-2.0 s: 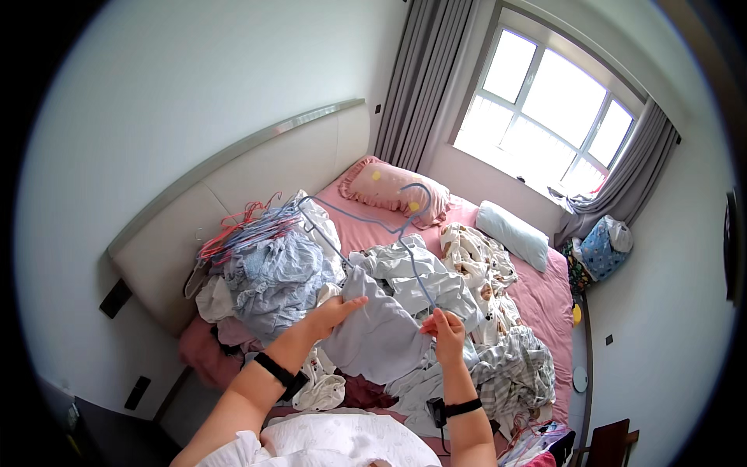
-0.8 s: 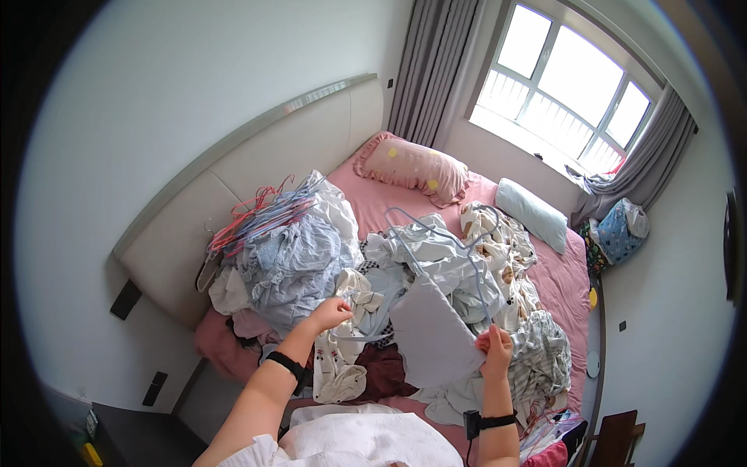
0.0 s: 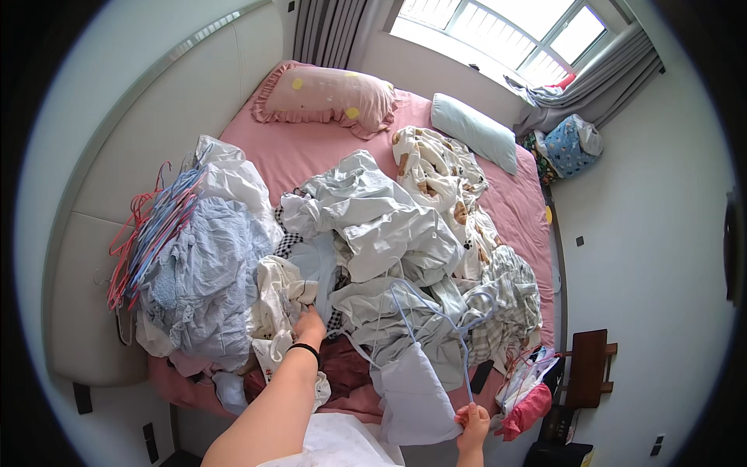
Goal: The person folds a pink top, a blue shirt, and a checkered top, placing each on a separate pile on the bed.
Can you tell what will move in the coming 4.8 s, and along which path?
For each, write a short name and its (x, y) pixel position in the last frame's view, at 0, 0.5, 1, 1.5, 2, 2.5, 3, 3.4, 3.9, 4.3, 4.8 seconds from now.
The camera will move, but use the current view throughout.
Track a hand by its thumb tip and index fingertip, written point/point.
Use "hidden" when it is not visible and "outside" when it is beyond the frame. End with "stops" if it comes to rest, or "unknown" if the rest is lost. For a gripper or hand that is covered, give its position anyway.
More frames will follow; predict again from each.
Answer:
blue plastic hanger: (455, 328) (438, 307) (451, 319) (423, 331) (404, 326) (412, 328) (430, 325) (395, 316) (375, 327) (366, 333) (381, 328)
pale lavender camisole: (416, 397) (422, 377) (426, 396) (406, 405) (394, 409) (404, 412) (412, 404) (399, 401) (394, 399) (407, 436) (416, 423)
light blue printed shirt: (314, 266) (322, 284) (284, 306) (272, 325) (282, 323) (274, 323) (287, 310) (299, 381) (289, 343) (349, 374) (353, 417)
left hand: (319, 324)/(310, 310) (299, 266)/(309, 257) (234, 338)/(238, 337) (299, 331)/(297, 323) (270, 303)/(274, 299) (286, 336)/(286, 336) (220, 293)/(249, 291) (286, 346)/(285, 346) (276, 398)/(276, 377) (383, 400)/(385, 385) (360, 366)/(351, 356)
right hand: (475, 402)/(467, 411) (459, 379)/(456, 390) (469, 400)/(463, 411) (453, 413)/(446, 422) (439, 406)/(434, 416) (449, 412)/(444, 421) (453, 401)/(448, 410) (442, 390)/(439, 400) (440, 391)/(438, 403) (440, 408)/(445, 421) (454, 390)/(462, 404)

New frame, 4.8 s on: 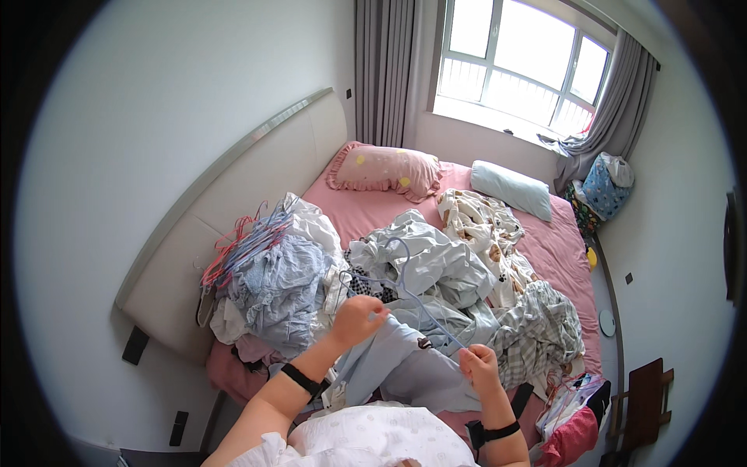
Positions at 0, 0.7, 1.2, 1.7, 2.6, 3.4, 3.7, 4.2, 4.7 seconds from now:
blue plastic hanger: (403, 288) (407, 261) (373, 270) (384, 268) (392, 248) (395, 261) (384, 264) (384, 265) (396, 275)
pale lavender camisole: (430, 381) (432, 362) (422, 359) (428, 365) (433, 372) (418, 368) (412, 367) (431, 368) (446, 364)
light blue printed shirt: (376, 356) (375, 322) (373, 333) (397, 332) (404, 326) (403, 336) (389, 318) (390, 325) (389, 344)
left hand: (387, 319)/(383, 315) (362, 294)/(364, 295) (369, 304)/(367, 311) (393, 298)/(396, 303) (390, 318)/(384, 313) (367, 294)/(375, 296) (360, 285)/(365, 283) (374, 303)/(381, 302) (368, 301)/(371, 298)
right hand: (461, 349)/(471, 367) (470, 332)/(478, 348) (445, 320)/(446, 334) (432, 319)/(430, 329) (450, 328)/(463, 341) (450, 331)/(465, 345) (445, 334)/(459, 348) (449, 329)/(460, 344) (465, 334)/(471, 349)

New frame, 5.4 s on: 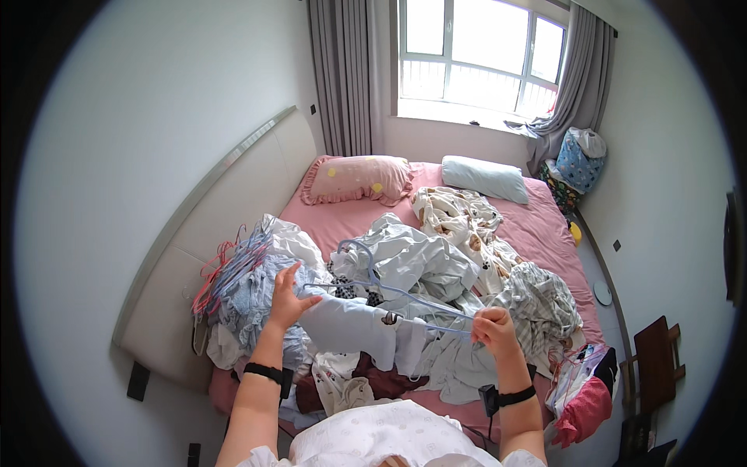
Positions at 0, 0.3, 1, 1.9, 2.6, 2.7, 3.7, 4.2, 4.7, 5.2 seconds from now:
blue plastic hanger: (373, 284) (392, 293) (396, 301) (408, 279) (433, 266) (436, 266) (425, 308) (500, 345) (636, 435) (657, 418)
pale lavender camisole: (411, 346) (427, 351) (443, 348) (479, 312) (468, 312) (468, 311) (506, 341) (543, 378) outside (624, 445)
light blue printed shirt: (350, 327) (363, 350) (381, 360) (395, 361) (392, 361) (392, 361) (411, 382) (440, 378) (579, 402) (661, 399)
left hand: (313, 296)/(297, 274) (330, 316)/(322, 325) (337, 348)/(319, 359) (351, 345)/(339, 364) (374, 327)/(361, 344) (374, 327)/(360, 342) (372, 367)/(358, 377) (425, 351)/(411, 348) (525, 378)/(531, 367) (540, 361)/(542, 359)
right hand: (477, 315)/(484, 333) (498, 295)/(494, 308) (440, 335)/(446, 341) (440, 336)/(442, 328) (401, 342)/(388, 347) (397, 353)/(387, 355) (510, 312)/(509, 312) (538, 362)/(544, 362) outside (645, 436)/(642, 438)

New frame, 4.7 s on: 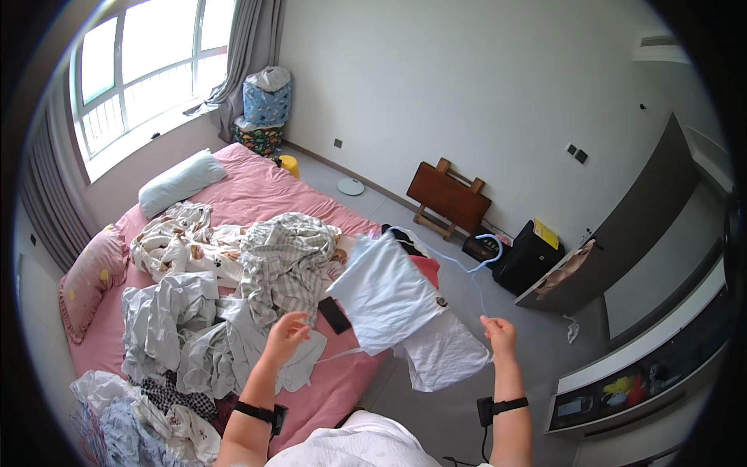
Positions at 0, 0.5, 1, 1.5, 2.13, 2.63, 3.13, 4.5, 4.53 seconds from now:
blue plastic hanger: (470, 271) (481, 238) (361, 260) (361, 272) (361, 272) hidden hidden hidden hidden
pale lavender camisole: (444, 353) (483, 238) (422, 230) (382, 309) stops
light blue printed shirt: (385, 294) (470, 224) (403, 246) (391, 244) stops
white hanger: hidden hidden hidden hidden hidden (246, 384) (246, 351) hidden hidden
black-and-white checkered garment: (181, 393) (181, 393) (181, 393) (181, 393) (181, 393) (181, 393) (166, 396) (156, 401) (157, 404)
left hand: (307, 332)/(304, 318) (312, 303)/(313, 299) (306, 306)/(305, 304) (255, 354)/(254, 354) (222, 447)/(222, 445) (218, 464)/(218, 465) (204, 401)/(201, 394) (121, 421)/(111, 408) (120, 430)/(109, 417)
right hand: (480, 318)/(482, 325) (484, 260)/(484, 262) (378, 285)/(380, 282) (351, 305)/(354, 293) (271, 371)/(269, 366) (255, 394)/(256, 388) (284, 387)/(280, 384) (173, 380)/(167, 371) (176, 384)/(167, 372)

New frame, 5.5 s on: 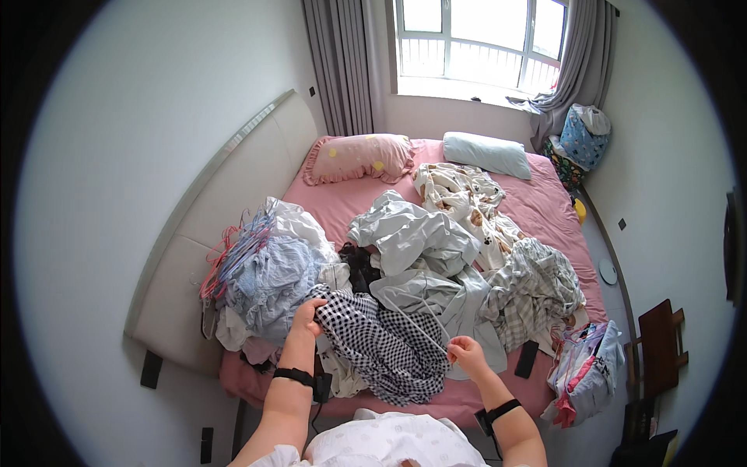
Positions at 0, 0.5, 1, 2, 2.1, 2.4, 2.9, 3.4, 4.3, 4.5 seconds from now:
white hanger: (423, 306) (432, 301) (434, 296) (428, 285) (427, 284) (425, 281) (383, 269) (400, 241) (400, 245) (379, 247)
black-and-white checkered garment: (383, 342) (370, 336) (344, 299) (387, 263) (383, 267) (386, 270) (391, 316) (399, 304) (405, 305) (403, 317)
left hand: (324, 300)/(328, 298) (317, 324)/(325, 329) (306, 292)/(323, 283) (412, 323)/(418, 306) (423, 316)/(434, 293) (402, 271)/(400, 258) (415, 295)/(417, 284) (399, 285)/(394, 277) (403, 284)/(401, 292) (435, 308)/(415, 313)
right hand: (449, 345)/(448, 345) (454, 336)/(450, 336) (446, 319)/(440, 319) (447, 299)/(444, 306) (445, 303)/(444, 312) (439, 296)/(433, 299) (436, 299)/(430, 299) (454, 285)/(446, 286) (441, 279)/(437, 283) (424, 288)/(426, 292)

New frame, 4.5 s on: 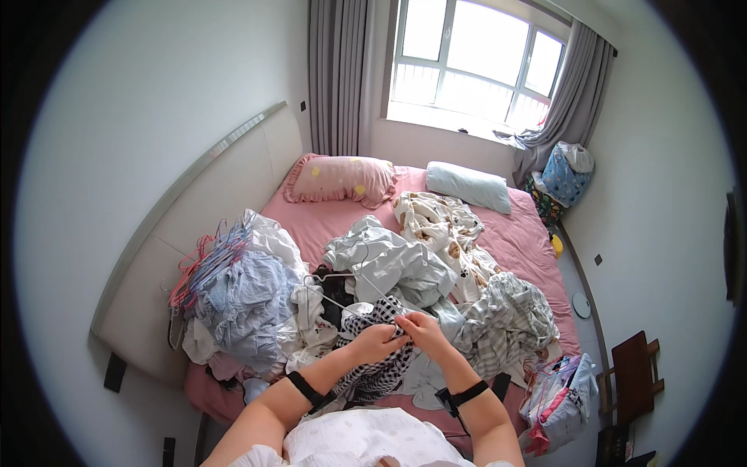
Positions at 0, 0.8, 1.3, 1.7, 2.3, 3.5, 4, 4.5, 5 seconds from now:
white hanger: (354, 274) (383, 276) (411, 277) (401, 263) (394, 241) (407, 393) (467, 372) (635, 438) (632, 374)
black-and-white checkered garment: (376, 348) (385, 345) (369, 328) (374, 330) (386, 320) (373, 370) (431, 368) (557, 437) (636, 419)
left hand: (409, 341)/(388, 344) (386, 322)/(376, 311) (304, 246)/(305, 273) (315, 272)/(312, 271) (333, 285)/(323, 298) (352, 379)/(340, 376) (421, 361)/(408, 360) (536, 416)/(541, 406) (536, 380)/(539, 374)
right hand: (398, 320)/(399, 323) (421, 319)/(416, 311) (465, 318)/(460, 315) (465, 316)/(458, 311) (441, 311)/(453, 300) (426, 391)/(437, 390) (480, 399)/(491, 390) (623, 449)/(621, 444) (622, 385)/(621, 382)

